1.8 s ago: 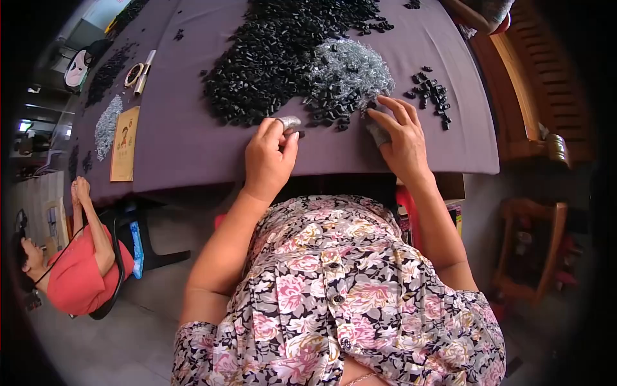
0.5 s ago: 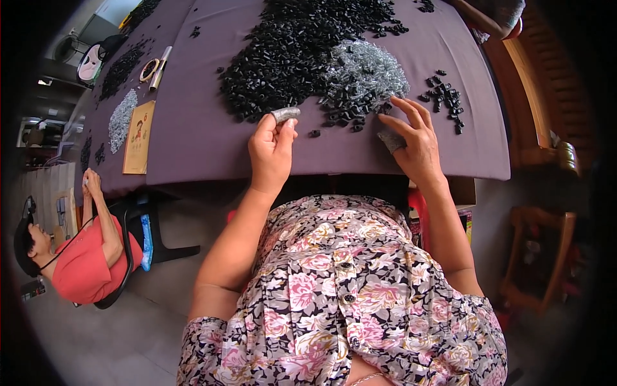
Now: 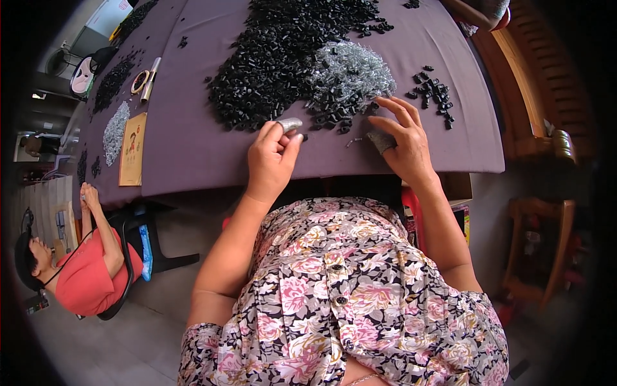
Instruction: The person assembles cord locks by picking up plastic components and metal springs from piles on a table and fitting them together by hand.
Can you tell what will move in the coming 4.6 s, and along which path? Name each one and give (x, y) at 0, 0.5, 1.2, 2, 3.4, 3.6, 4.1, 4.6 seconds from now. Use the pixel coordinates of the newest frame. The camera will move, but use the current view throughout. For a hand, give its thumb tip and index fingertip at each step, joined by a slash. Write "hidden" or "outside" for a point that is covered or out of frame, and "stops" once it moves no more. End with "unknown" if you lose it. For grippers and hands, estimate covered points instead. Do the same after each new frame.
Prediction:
black plastic cord lock body: (304, 137) (302, 142) (297, 134) (327, 165) hidden hidden hidden hidden
small metal spring: (355, 141) (352, 142) (355, 136) (330, 164) hidden hidden hidden hidden
left hand: (297, 137)/(295, 130) (304, 147)/(300, 139) (298, 138)/(292, 135) (329, 166)/(334, 164) (332, 181)/(334, 181) (331, 185)/(334, 186) (319, 169)/(328, 172) (318, 170)/(327, 170)
right hand: (391, 143)/(373, 120) (373, 144)/(362, 132) (373, 143)/(364, 130) (338, 169)/(337, 159) (343, 181)/(340, 170) (343, 186)/(339, 174) (345, 183)/(327, 167) (338, 180)/(321, 164)

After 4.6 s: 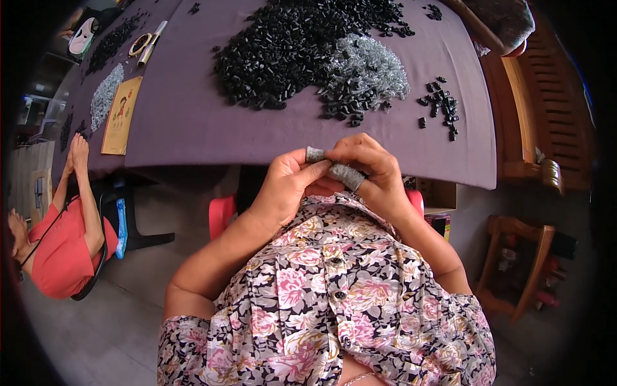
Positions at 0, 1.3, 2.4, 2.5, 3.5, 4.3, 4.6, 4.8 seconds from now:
left hand: (326, 161)/(334, 162) (311, 155)/(316, 152) (314, 156)/(318, 154) (315, 157)/(319, 155) (304, 140)/(308, 137) (306, 145)/(311, 141) stops
right hand: (343, 174)/(330, 154) (345, 138)/(333, 124) (337, 154)/(325, 143) (337, 155)/(325, 145) (371, 117)/(358, 103) (382, 125)/(362, 102) (359, 110)/(341, 91) (379, 119)/(359, 103)

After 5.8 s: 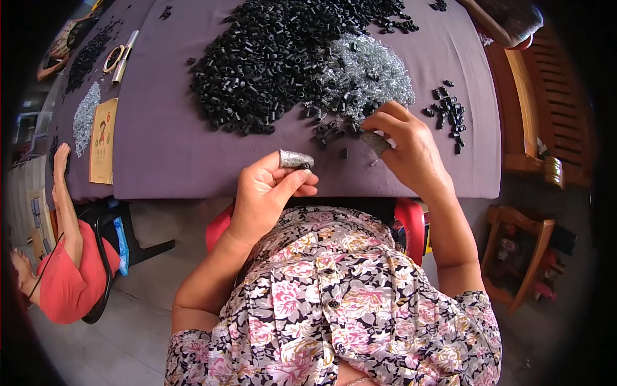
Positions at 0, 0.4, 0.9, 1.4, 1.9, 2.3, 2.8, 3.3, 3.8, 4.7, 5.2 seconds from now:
black plastic cord lock body: (306, 167) (305, 166) (304, 165) (312, 161) (314, 164) (316, 158) (328, 162) (329, 168) (331, 170) (332, 177) (335, 177)
black plastic cord lock plunger: hidden hidden (344, 126) (347, 127) (331, 143) (317, 156) (331, 152) (329, 157) (331, 161) (333, 174) (336, 175)
left hand: (304, 171)/(309, 164) (304, 171)/(309, 164) (303, 170)/(308, 163) (310, 166)/(314, 162) (318, 165)/(323, 162) (312, 161)/(320, 156) (323, 167)/(328, 165) (327, 172)/(332, 167) (327, 176)/(333, 170) (331, 183)/(332, 178) (331, 184)/(333, 179)
right hand: (384, 141)/(367, 125) (342, 138)/(335, 126) (354, 134)/(349, 124) (355, 139)/(348, 127) (332, 170)/(323, 155) (329, 167)/(322, 152) (337, 160)/(333, 141) (339, 161)/(329, 149) (343, 170)/(328, 155) (349, 180)/(340, 167) (352, 183)/(344, 171)

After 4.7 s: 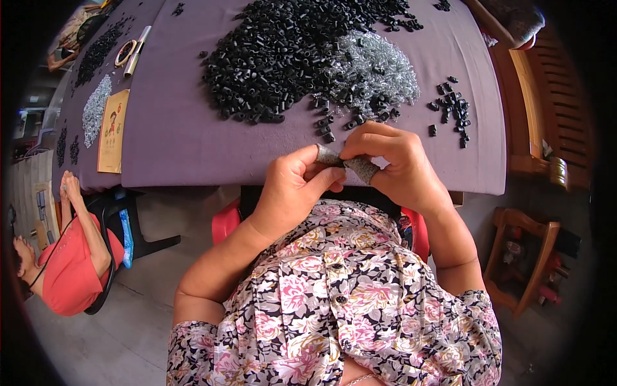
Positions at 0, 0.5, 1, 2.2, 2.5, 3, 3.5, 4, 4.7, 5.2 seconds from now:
black plastic cord lock body: (342, 164) (345, 164) (346, 160) hidden hidden (341, 185) (437, 128) hidden hidden hidden
left hand: (341, 171)/(341, 166) (341, 171)/(343, 167) (343, 164)/(346, 165) (331, 157)/(345, 158) (332, 158)/(347, 167) (350, 196)/(358, 193) (352, 171)/(353, 152) (315, 135)/(309, 126) (343, 145)/(336, 133) (338, 150)/(341, 143)
right hand: (358, 167)/(350, 154) (362, 170)/(354, 158) (371, 164)/(352, 150) (347, 173)/(336, 145) (347, 179)/(334, 150) (351, 195)/(337, 169) (428, 138)/(430, 116) (382, 156)/(378, 140) (380, 160)/(378, 147) (383, 160)/(382, 146)

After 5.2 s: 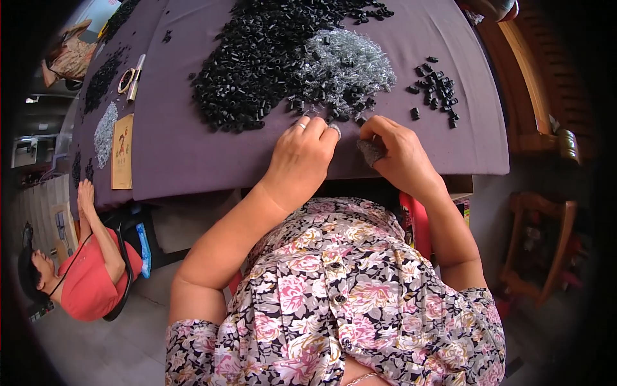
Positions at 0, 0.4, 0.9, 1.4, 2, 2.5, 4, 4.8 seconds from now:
black plastic cord lock body: (331, 144) (333, 150) (336, 159) (332, 162) (332, 181) (314, 164) (305, 154) (315, 160)
small metal spring: hidden (351, 145) (342, 160) (342, 158) (338, 177) hidden hidden hidden
black plastic cord lock plunger: hidden hidden hidden hidden hidden hidden (314, 130) (321, 156)
left hand: (326, 146)/(328, 139) (325, 150)/(327, 144) (330, 163)/(333, 146) (333, 164)/(334, 146) (331, 178)/(333, 162) (312, 168)/(313, 154) (304, 159)/(305, 141) (319, 166)/(322, 151)
right hand: (374, 152)/(369, 137) (369, 158)/(362, 140) (348, 167)/(348, 156) (351, 163)/(348, 152) (347, 180)/(342, 170) (334, 142)/(329, 130) (329, 124)/(315, 113) (333, 166)/(323, 154)

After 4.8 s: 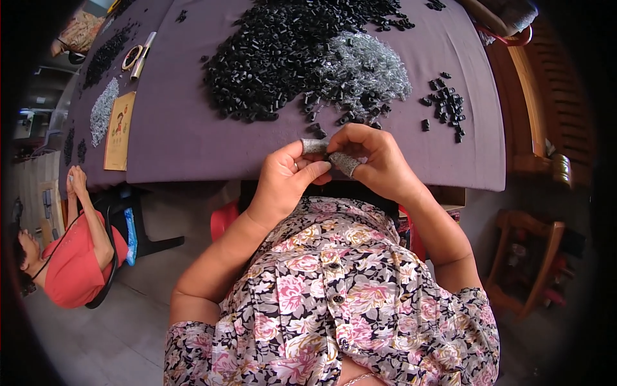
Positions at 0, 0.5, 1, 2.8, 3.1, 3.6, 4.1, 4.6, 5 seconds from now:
black plastic cord lock body: (326, 157) (324, 156) (328, 154) hidden hidden hidden (335, 140) (339, 146) hidden
left hand: (326, 164)/(330, 149) (323, 162)/(328, 152) (327, 160)/(329, 153) (335, 161)/(338, 159) (335, 158)/(337, 156) (325, 150)/(334, 146) (327, 138)/(335, 132) (334, 149)/(340, 144) (338, 160)/(342, 156)
right hand: (340, 165)/(332, 152) (335, 164)/(332, 149) (343, 157)/(336, 145) (359, 176)/(338, 153) (352, 173)/(335, 150) (339, 174)/(323, 145) (350, 149)/(330, 132) (357, 150)/(345, 137) (355, 172)/(343, 155)

